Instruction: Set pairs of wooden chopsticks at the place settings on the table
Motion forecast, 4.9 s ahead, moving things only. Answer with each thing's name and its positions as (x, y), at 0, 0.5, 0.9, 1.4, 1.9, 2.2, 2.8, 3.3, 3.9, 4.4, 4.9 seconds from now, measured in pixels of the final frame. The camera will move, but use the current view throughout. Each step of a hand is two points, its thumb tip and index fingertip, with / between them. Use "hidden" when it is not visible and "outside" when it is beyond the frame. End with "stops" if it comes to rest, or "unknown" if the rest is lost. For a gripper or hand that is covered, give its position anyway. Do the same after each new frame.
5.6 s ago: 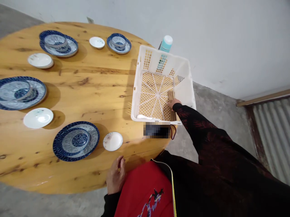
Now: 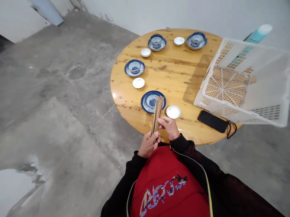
bunch of wooden chopsticks: (157, 116) (161, 105) (158, 100) (145, 98) (146, 96) (145, 96) (150, 101) (150, 98) (141, 95) stops
pair of wooden chopsticks: hidden hidden (163, 102) (153, 102) (155, 101) (153, 100) (153, 105) (163, 108) (173, 112) stops
left hand: (160, 132)/(160, 135) (163, 118)/(162, 122) (155, 111)/(155, 114) (140, 108)/(140, 110) (140, 108)/(139, 110) (140, 108)/(139, 110) (139, 112)/(139, 113) (142, 109)/(142, 111) (136, 107)/(136, 109) stops
right hand: (158, 120)/(159, 123) (162, 108)/(164, 113) (157, 106)/(159, 109) (150, 102)/(150, 105) (152, 99)/(153, 104) (150, 98)/(151, 103) (151, 102)/(151, 107) (165, 104)/(163, 107) (172, 110)/(173, 112) stops

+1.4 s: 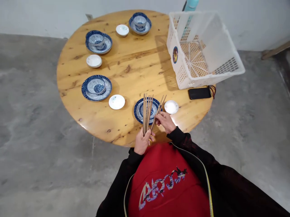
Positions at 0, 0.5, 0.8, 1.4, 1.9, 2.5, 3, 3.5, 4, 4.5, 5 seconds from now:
bunch of wooden chopsticks: (147, 115) (146, 113) (146, 113) (151, 114) (150, 111) (138, 114) (138, 114) (139, 114) (142, 114) (137, 118) (121, 120)
pair of wooden chopsticks: (158, 113) (159, 112) (158, 112) (159, 116) (167, 111) (171, 107) stops
left hand: (153, 129)/(151, 130) (151, 129)/(150, 131) (151, 129)/(149, 130) (151, 132)/(150, 133) (152, 128)/(151, 129) (144, 130)/(144, 131) (144, 129)/(144, 131) (144, 129)/(144, 131) (148, 130)/(148, 131) (140, 134)/(143, 134) (128, 135)/(131, 135)
right hand: (155, 115)/(156, 119) (157, 112)/(159, 115) (156, 113)/(156, 116) (154, 114)/(158, 119) (166, 107)/(167, 111) (170, 106)/(170, 107) (169, 107)/(172, 108) (170, 107)/(172, 108) (150, 113)/(151, 116) (140, 121)/(144, 124) (147, 112)/(150, 115)

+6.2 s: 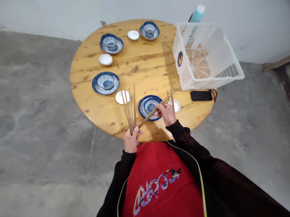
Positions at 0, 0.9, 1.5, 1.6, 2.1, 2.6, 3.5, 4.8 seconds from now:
bunch of wooden chopsticks: (130, 112) (132, 113) (141, 122) (138, 124) (117, 146) (58, 160) (28, 135) (35, 75)
pair of wooden chopsticks: (156, 109) (155, 109) (157, 117) (156, 117) (149, 134) (116, 149) (116, 106) (122, 101)
left hand: (137, 127)/(138, 126) (139, 130)/(140, 130) (144, 139)/(146, 138) (143, 141)/(144, 139) (130, 157)/(130, 154) (74, 174)/(80, 168) (34, 151)/(44, 148) (29, 89)/(39, 92)
right hand: (155, 104)/(157, 107) (154, 104)/(155, 108) (154, 114)/(155, 117) (153, 116)/(153, 119) (147, 132)/(149, 137) (114, 144)/(119, 146) (116, 107)/(115, 110) (121, 101)/(122, 103)

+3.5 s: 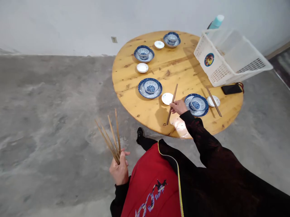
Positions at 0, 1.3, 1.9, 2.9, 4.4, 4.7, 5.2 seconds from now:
bunch of wooden chopsticks: (112, 139) (103, 85) (102, 84) (110, 85) (95, 74) (90, 73) (80, 67)
pair of wooden chopsticks: hidden hidden hidden hidden (100, 72) (105, 71) (106, 65)
left hand: (122, 152)/(124, 150) (103, 97)/(106, 100) (101, 96)/(104, 100) (107, 95)/(110, 99) (91, 86)/(98, 93) (86, 84)/(95, 91) (78, 78)/(86, 84)
right hand: (170, 105)/(171, 108) (167, 101)/(167, 103) unknown

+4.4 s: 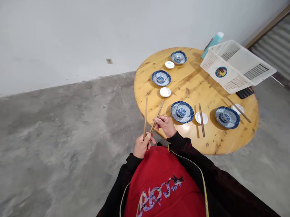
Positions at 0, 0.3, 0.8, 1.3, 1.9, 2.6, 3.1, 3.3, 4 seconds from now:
bunch of wooden chopsticks: (145, 118) (140, 118) (129, 115) (130, 115) (128, 119) (126, 97) (124, 82) (125, 77) (121, 70)
pair of wooden chopsticks: (157, 118) (158, 114) (158, 108) (144, 115) (133, 112) (129, 93) (150, 84) (162, 89) (164, 94)
left hand: (151, 134)/(153, 137) (144, 133)/(148, 134) (134, 128)/(139, 131) (132, 128)/(136, 131) (126, 132)/(129, 137) (120, 104)/(122, 108) (118, 87)/(121, 93) (118, 81)/(119, 88) (114, 74)/(115, 80)
right hand: (154, 119)/(155, 122) (158, 108)/(159, 112) (158, 103)/(159, 107) (144, 108)/(146, 112) (129, 111)/(132, 115) (123, 89)/(125, 95) (148, 83)/(147, 87) (160, 89)/(159, 90) (163, 93)/(163, 94)

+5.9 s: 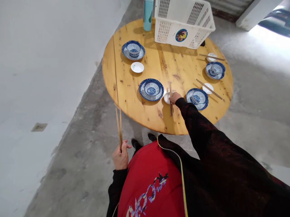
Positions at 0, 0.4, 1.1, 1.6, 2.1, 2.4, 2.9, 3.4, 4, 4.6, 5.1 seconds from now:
bunch of wooden chopsticks: (120, 130) (120, 130) (126, 122) (118, 128) (110, 122) (104, 103) (99, 75) (114, 68) (125, 65) (134, 67) (134, 67)
left hand: (125, 143)/(129, 144) (124, 143)/(129, 144) (126, 136)/(133, 138) (113, 146)/(121, 149) (98, 142)/(105, 146) (92, 121)/(98, 126) (83, 88)/(88, 96) (96, 74)/(97, 80) (96, 63)/(102, 66) (91, 57)/(96, 61) (94, 58)/(99, 61)
right hand: (169, 100)/(170, 101) (169, 100)/(170, 101) (134, 121)/(136, 124) (111, 132)/(115, 134) (103, 120)/(107, 123) (98, 100)/(102, 105) (92, 69)/(95, 76) (108, 62)/(110, 70) (126, 64)/(123, 65) (132, 68)/(131, 68) (132, 68)/(131, 70)

